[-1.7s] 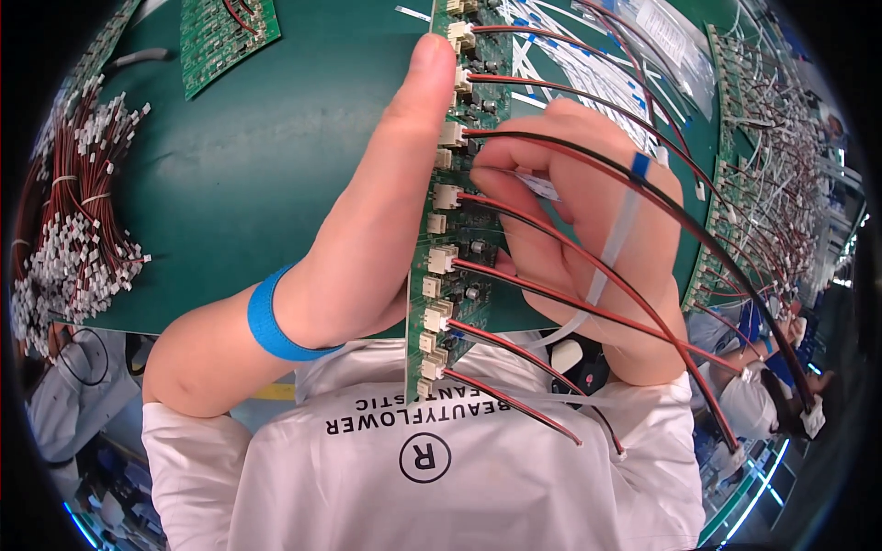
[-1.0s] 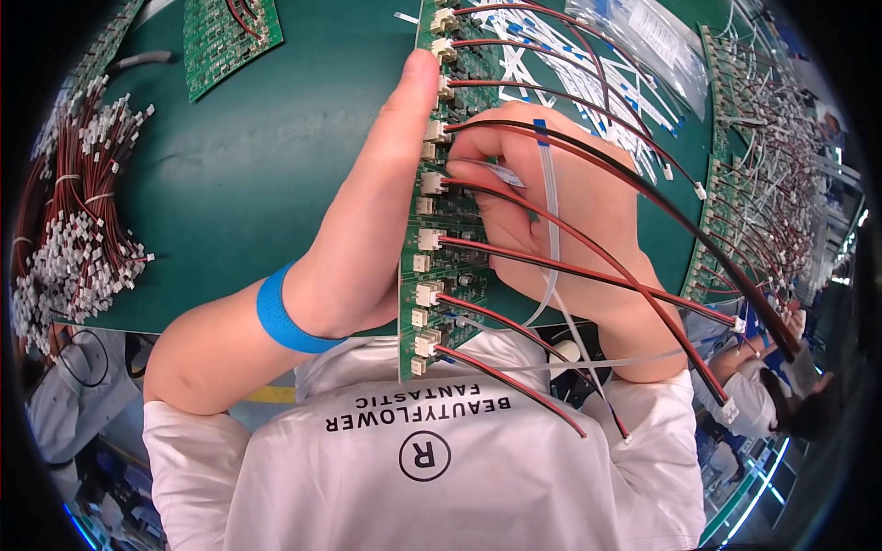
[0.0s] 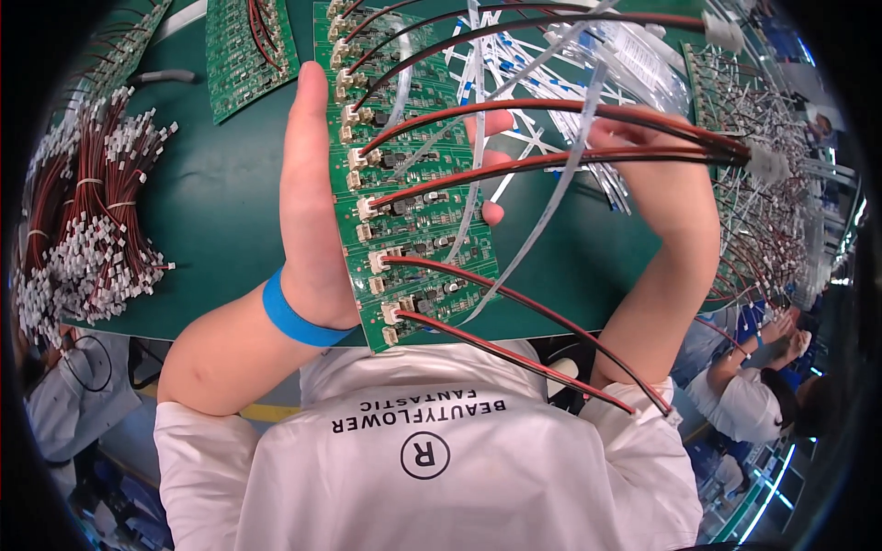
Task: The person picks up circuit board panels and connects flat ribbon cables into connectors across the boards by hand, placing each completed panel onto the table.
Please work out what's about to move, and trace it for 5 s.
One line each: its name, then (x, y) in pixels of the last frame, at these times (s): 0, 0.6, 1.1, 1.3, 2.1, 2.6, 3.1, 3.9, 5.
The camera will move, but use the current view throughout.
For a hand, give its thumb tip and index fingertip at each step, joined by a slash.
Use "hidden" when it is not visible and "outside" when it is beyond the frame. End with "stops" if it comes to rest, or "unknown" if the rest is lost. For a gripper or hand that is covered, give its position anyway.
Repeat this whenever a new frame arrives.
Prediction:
green circuit board panel with red and black wires: (411, 172) (449, 188) (456, 193) (460, 197) (463, 196) (457, 199) (455, 200) (444, 193) (422, 183)
white ribbon cable with blue ends: (404, 72) (540, 155) (556, 177) (562, 182) (548, 177) (532, 150) (512, 142) (533, 176) (524, 127)
white ribbon cable with blue ends: hidden hidden (534, 166) (540, 172) (533, 182) (520, 184) (515, 188) (520, 154) (530, 121)
white ribbon cable with blue ends: (562, 186) (554, 413) (541, 397) (531, 395) (529, 379) (527, 385) (526, 387) (532, 384) (544, 380)
left hand: (313, 62)/(475, 79) (347, 90)/(511, 125) (383, 83)/(514, 132) (405, 87)/(522, 138) (391, 101)/(509, 192) (413, 108)/(503, 172) (419, 96)/(517, 172) (376, 96)/(494, 138) (348, 85)/(482, 118)
right hand: (588, 137)/(591, 129) (495, 154)/(492, 127) (487, 167)/(485, 137) (489, 168)/(490, 146) (495, 184)/(492, 160) (490, 184)/(478, 152) (480, 171)/(473, 156) (474, 165)/(477, 142) (487, 132)/(488, 127)

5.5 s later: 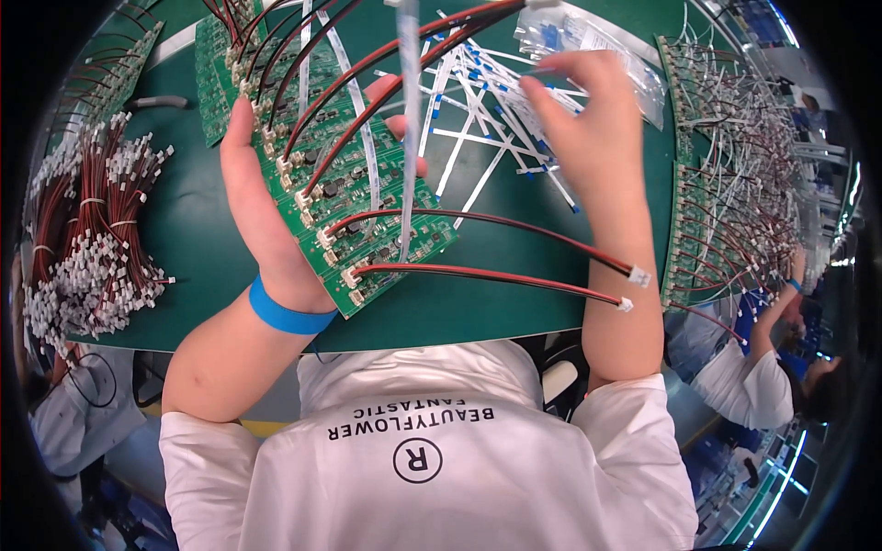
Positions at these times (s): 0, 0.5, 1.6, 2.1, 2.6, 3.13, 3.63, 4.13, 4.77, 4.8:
green circuit board panel with red and black wires: (338, 158) (325, 142) (363, 160) (390, 164) (398, 176) (400, 201) (398, 207) (407, 207) stops
white ribbon cable with blue ends: (306, 62) (287, 39) (298, 55) (483, 94) (506, 156) (523, 205) (500, 203) (513, 199) (469, 210) (471, 207)
white ribbon cable with blue ends: hidden (497, 79) (516, 96) (508, 160) (494, 174) (480, 188) (473, 186) (465, 197) (398, 123) (395, 120)
white ribbon cable with blue ends: (411, 138) (431, 133) (335, 312) (509, 374) (491, 382) (459, 384) (473, 377) (484, 375) (503, 390) (504, 390)
left hand: (251, 101)/(377, 69) (227, 105)/(356, 60) (282, 76)/(428, 67) (307, 84)/(452, 114) (318, 112)/(447, 120) (319, 125)/(436, 127) (339, 116)/(430, 122) (358, 108)/(431, 165) (347, 103)/(460, 146) (346, 105)/(457, 142)
right hand: (514, 96)/(538, 65) (483, 74)/(487, 72) (493, 119)/(481, 96) (467, 164)/(467, 156) (469, 121)/(466, 118) (428, 181)/(435, 172) (431, 188)/(427, 171) (450, 205)/(422, 175) (415, 198)/(434, 186) (419, 202)/(430, 176)

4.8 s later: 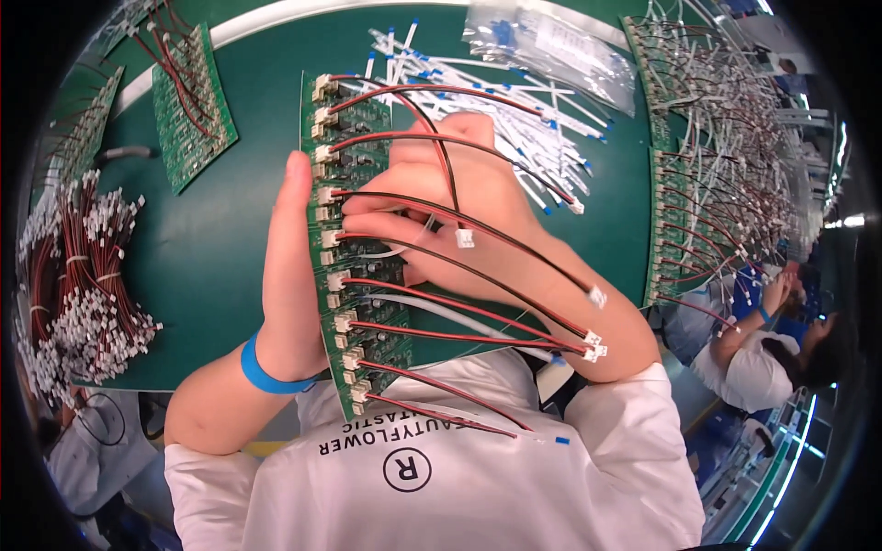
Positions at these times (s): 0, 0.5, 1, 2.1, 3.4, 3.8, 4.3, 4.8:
green circuit board panel with red and black wires: (356, 241) (309, 220) (294, 198) (319, 210) (369, 234) (370, 241) stops
white ribbon cable with blue ends: (420, 237) (294, 115) (328, 261) (391, 225) (499, 247) (495, 255) (453, 267) (464, 251)
white ribbon cable with blue ends: (336, 154) (279, 108) (257, 83) (343, 102) (433, 203) (425, 220) (416, 224) (414, 224)
white ribbon cable with blue ends: hidden (477, 75) (447, 77) (482, 110) (427, 179) (418, 153) (393, 156) (423, 143)
white ribbon cable with blue ends: (469, 417) (394, 248) (394, 462) (416, 419) (425, 439) (429, 420) (442, 433) (443, 439)
left hand: (284, 149)/(398, 171) (231, 144)/(320, 123) (193, 144)/(340, 93) (240, 130)/(374, 99) (294, 154)/(391, 170) (321, 159)/(411, 197) (330, 141)/(431, 192) (323, 141)/(424, 183)
right hand: (372, 234)/(380, 206) (478, 80)/(481, 78) (501, 58)/(496, 53) (477, 90)/(485, 100) (403, 189)/(394, 170) (413, 193)/(408, 179) (393, 222)/(413, 194) (383, 201)/(409, 187)

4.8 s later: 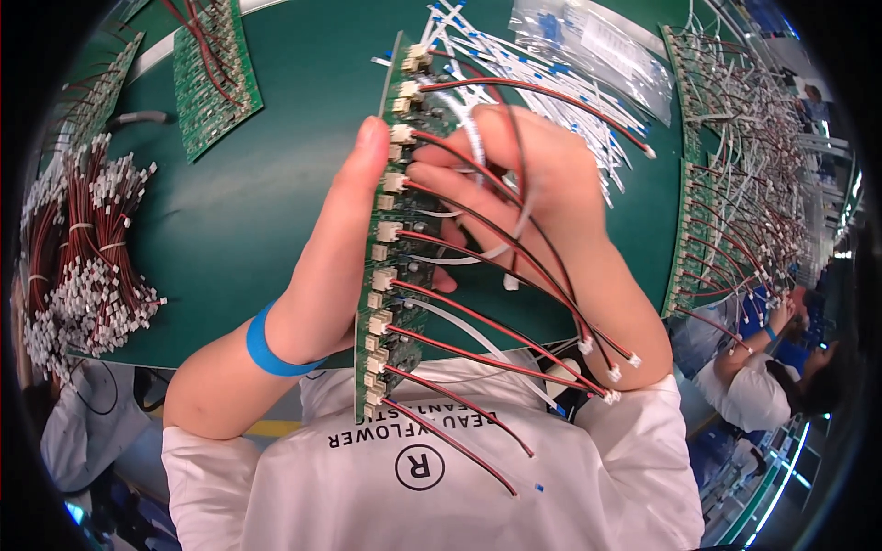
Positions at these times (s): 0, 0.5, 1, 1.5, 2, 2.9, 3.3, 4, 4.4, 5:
green circuit board panel with red and black wires: (402, 227) (400, 220) (390, 229) (394, 234) (389, 224) (412, 248) (330, 182) (315, 187) (334, 160) (314, 172)
white ribbon cable with blue ends: (503, 247) (537, 235) (513, 227) (485, 241) (516, 239) (593, 260) hidden hidden hidden hidden
white ribbon cable with blue ends: (452, 212) (473, 205) (456, 207) (457, 205) hidden hidden hidden hidden hidden hidden
white ribbon cable with blue ends: (469, 127) (486, 159) (467, 161) (444, 147) (476, 145) (512, 194) hidden hidden hidden hidden
white ribbon cable with blue ends: (466, 444) (455, 443) (451, 441) (465, 444) (478, 443) (457, 268) (448, 205) (424, 251) (454, 206) (432, 195)
left hand: (361, 113)/(463, 170) (345, 116)/(453, 148) (353, 105)/(453, 154) (355, 117)/(457, 161) (283, 114)/(447, 141) (306, 104)/(477, 153) (246, 88)/(373, 36) (221, 72)/(320, 37) (259, 61)/(397, 30) (256, 91)/(378, 57)
right hand: (420, 185)/(449, 172) (433, 175)/(440, 153) (431, 198)/(428, 167) (424, 195)/(422, 167) (435, 196)/(423, 134) (440, 202)/(435, 137) (454, 144)/(489, 84) (377, 305)/(349, 289) (393, 263)/(369, 237) (372, 256)/(342, 240)

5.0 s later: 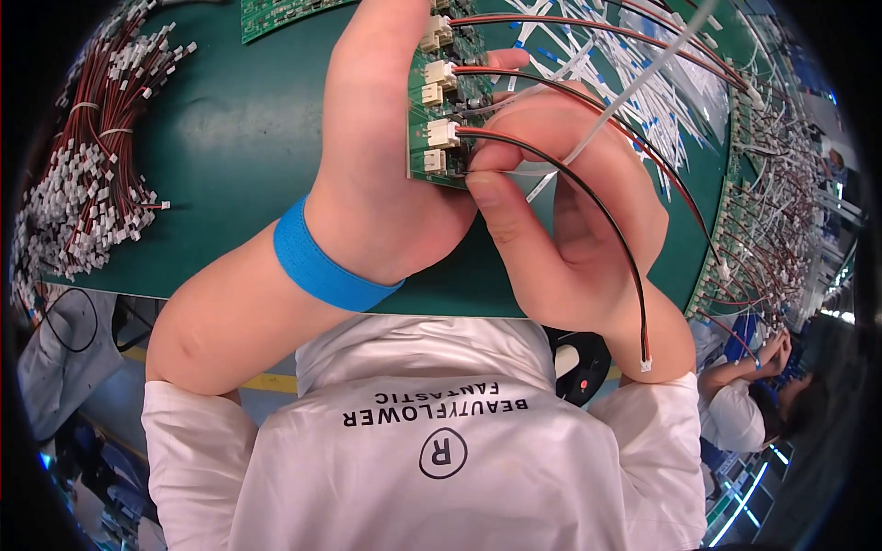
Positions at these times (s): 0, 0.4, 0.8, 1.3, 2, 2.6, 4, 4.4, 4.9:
green circuit board panel with red and black wires: (455, 62) (446, 63) (448, 56) (450, 15) (478, 34) (449, 20) (517, 43) (491, 32) (472, 27)
white ribbon cable with blue ends: (599, 127) (598, 118) (589, 114) (617, 86) (623, 274) (641, 253) (634, 111) (665, 108) (661, 197)
left hand: outside outside outside outside outside/(541, 9) outside outside outside outside
right hand: (493, 176)/(483, 142) (480, 176)/(477, 141) (472, 168)/(466, 137) (553, 169)/(540, 87) (564, 194)/(556, 167) (634, 193)/(645, 203) (599, 109)/(614, 69) (648, 114)/(651, 91) (629, 194)/(636, 152)

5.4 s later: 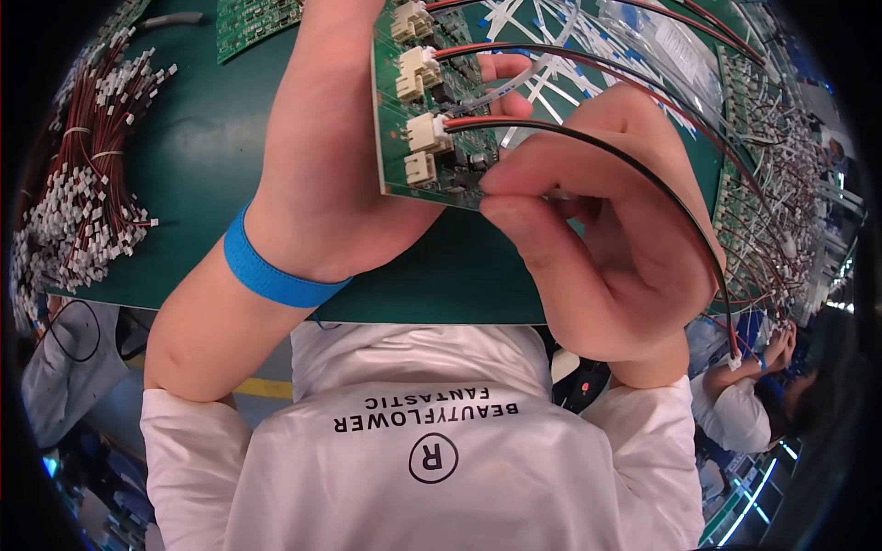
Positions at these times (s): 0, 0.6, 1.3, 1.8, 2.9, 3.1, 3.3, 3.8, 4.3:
green circuit board panel with red and black wires: (441, 69) (444, 76) (410, 99) (409, 72) (418, 109) (428, 84) (475, 20) (487, 44) (520, 97)
white ribbon cable with blue ends: hidden hidden hidden hidden (488, 92) (459, 21) outside outside (572, 44)
white ribbon cable with blue ends: (558, 196) (561, 200) (509, 224) (510, 202) (498, 185) (475, 190) (510, 410) (504, 374) (458, 410)
white ribbon cable with blue ends: hidden hidden hidden hidden outside outside (639, 27) (658, 53) (692, 110)
left hand: outside/(535, 9) (314, 9)/(442, 4) (349, 107)/(386, 21) (353, 76)/(382, 8) outside outside unknown
right hand: (501, 202)/(509, 180) (503, 193)/(508, 177) (457, 219)/(447, 195) (438, 212)/(434, 173) (644, 31)/(636, 18) (675, 40)/(668, 26) (655, 51)/(637, 39) (665, 58)/(653, 42) (643, 66)/(598, 70)

